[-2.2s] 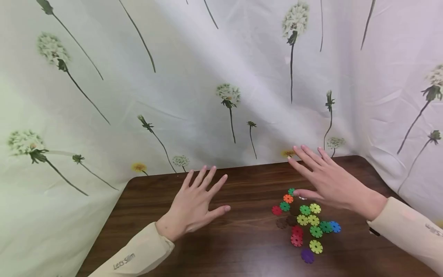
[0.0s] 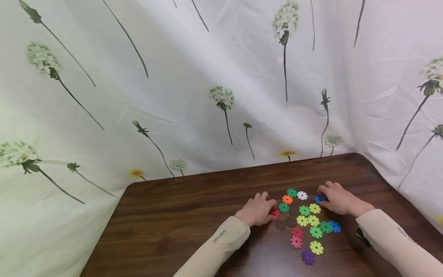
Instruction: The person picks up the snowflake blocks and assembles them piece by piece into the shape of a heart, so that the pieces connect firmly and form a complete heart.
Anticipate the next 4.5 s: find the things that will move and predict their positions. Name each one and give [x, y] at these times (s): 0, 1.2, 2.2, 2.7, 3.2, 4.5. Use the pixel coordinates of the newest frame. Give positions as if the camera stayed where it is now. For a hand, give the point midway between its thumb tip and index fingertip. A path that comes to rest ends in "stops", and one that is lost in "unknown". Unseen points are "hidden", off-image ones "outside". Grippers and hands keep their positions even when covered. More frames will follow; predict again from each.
red snowflake block: [276, 213] [247, 209] [235, 179] [235, 177] [237, 177] [241, 175]
blue snowflake block: [320, 199] [304, 187] [257, 175] [250, 177] stops
left hand: [265, 213] [238, 210] [226, 181] [227, 180] [228, 179] [234, 178]
right hand: [309, 201] [294, 186] [251, 174] [244, 174] stops

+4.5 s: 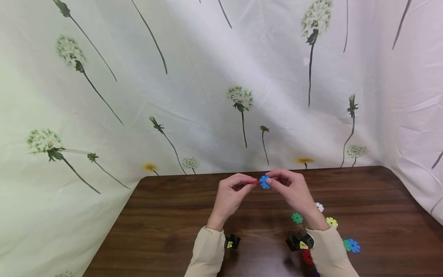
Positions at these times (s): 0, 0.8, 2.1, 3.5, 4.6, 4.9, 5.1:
red snowflake block: [255, 182] [254, 182] [254, 190] [252, 199] [257, 196] stops
blue snowflake block: [265, 182] [265, 182] [281, 209] stops
green snowflake block: [297, 218] [297, 218] [297, 218] [295, 214] [266, 197] stops
left hand: [247, 183] [248, 184] [247, 187] [245, 197] [248, 192] stops
right hand: [257, 178] [257, 178] [273, 205] [285, 213] [259, 197] stops

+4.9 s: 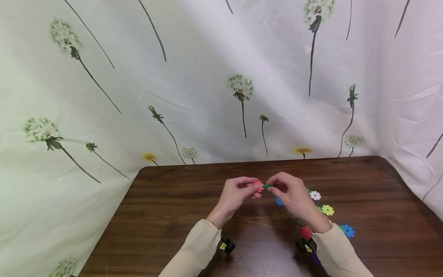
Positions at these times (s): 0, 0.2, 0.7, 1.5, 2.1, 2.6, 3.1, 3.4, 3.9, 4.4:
green snowflake block: [267, 186] [266, 187] [265, 186] [260, 184] [262, 186] [262, 186] [257, 182] [259, 180] [255, 176] [257, 177]
orange snowflake block: hidden hidden hidden [300, 197] [299, 197] [299, 197] [295, 193] [284, 186] [267, 187] [266, 187]
right hand: [259, 187] [257, 188] [256, 188] [287, 180] [288, 197] [288, 198] [286, 191] [275, 185] [258, 189] [258, 189]

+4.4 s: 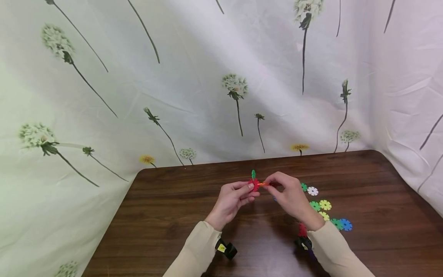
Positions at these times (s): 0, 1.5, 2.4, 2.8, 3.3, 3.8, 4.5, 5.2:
green snowflake block: [304, 187] [304, 187] [302, 188] [301, 187] [301, 188] [285, 177] [273, 181] [271, 182]
right hand: [255, 187] [295, 168] [294, 188] [292, 188] [293, 189] [277, 174] [264, 177] [261, 179]

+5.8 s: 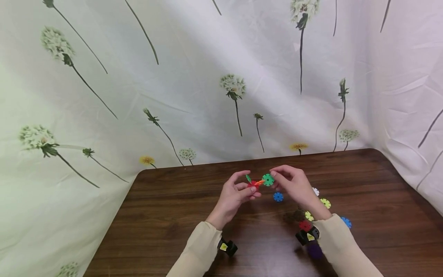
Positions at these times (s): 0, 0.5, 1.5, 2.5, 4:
white snowflake block: [316, 192] [316, 192] [313, 192] [274, 182] [271, 180]
right hand: [262, 173] [295, 170] [304, 193] [264, 184] [261, 182]

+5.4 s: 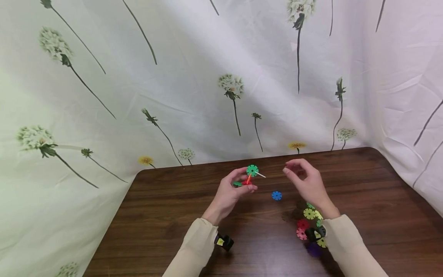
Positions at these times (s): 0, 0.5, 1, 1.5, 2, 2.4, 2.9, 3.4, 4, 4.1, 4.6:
light green snowflake block: [310, 205] [310, 205] [311, 203] [312, 199] [306, 187] [298, 182] [278, 181] [271, 181] stops
right hand: [277, 168] [297, 194] [302, 203] [303, 199] [297, 185] [288, 179] [270, 179] [263, 178] stops

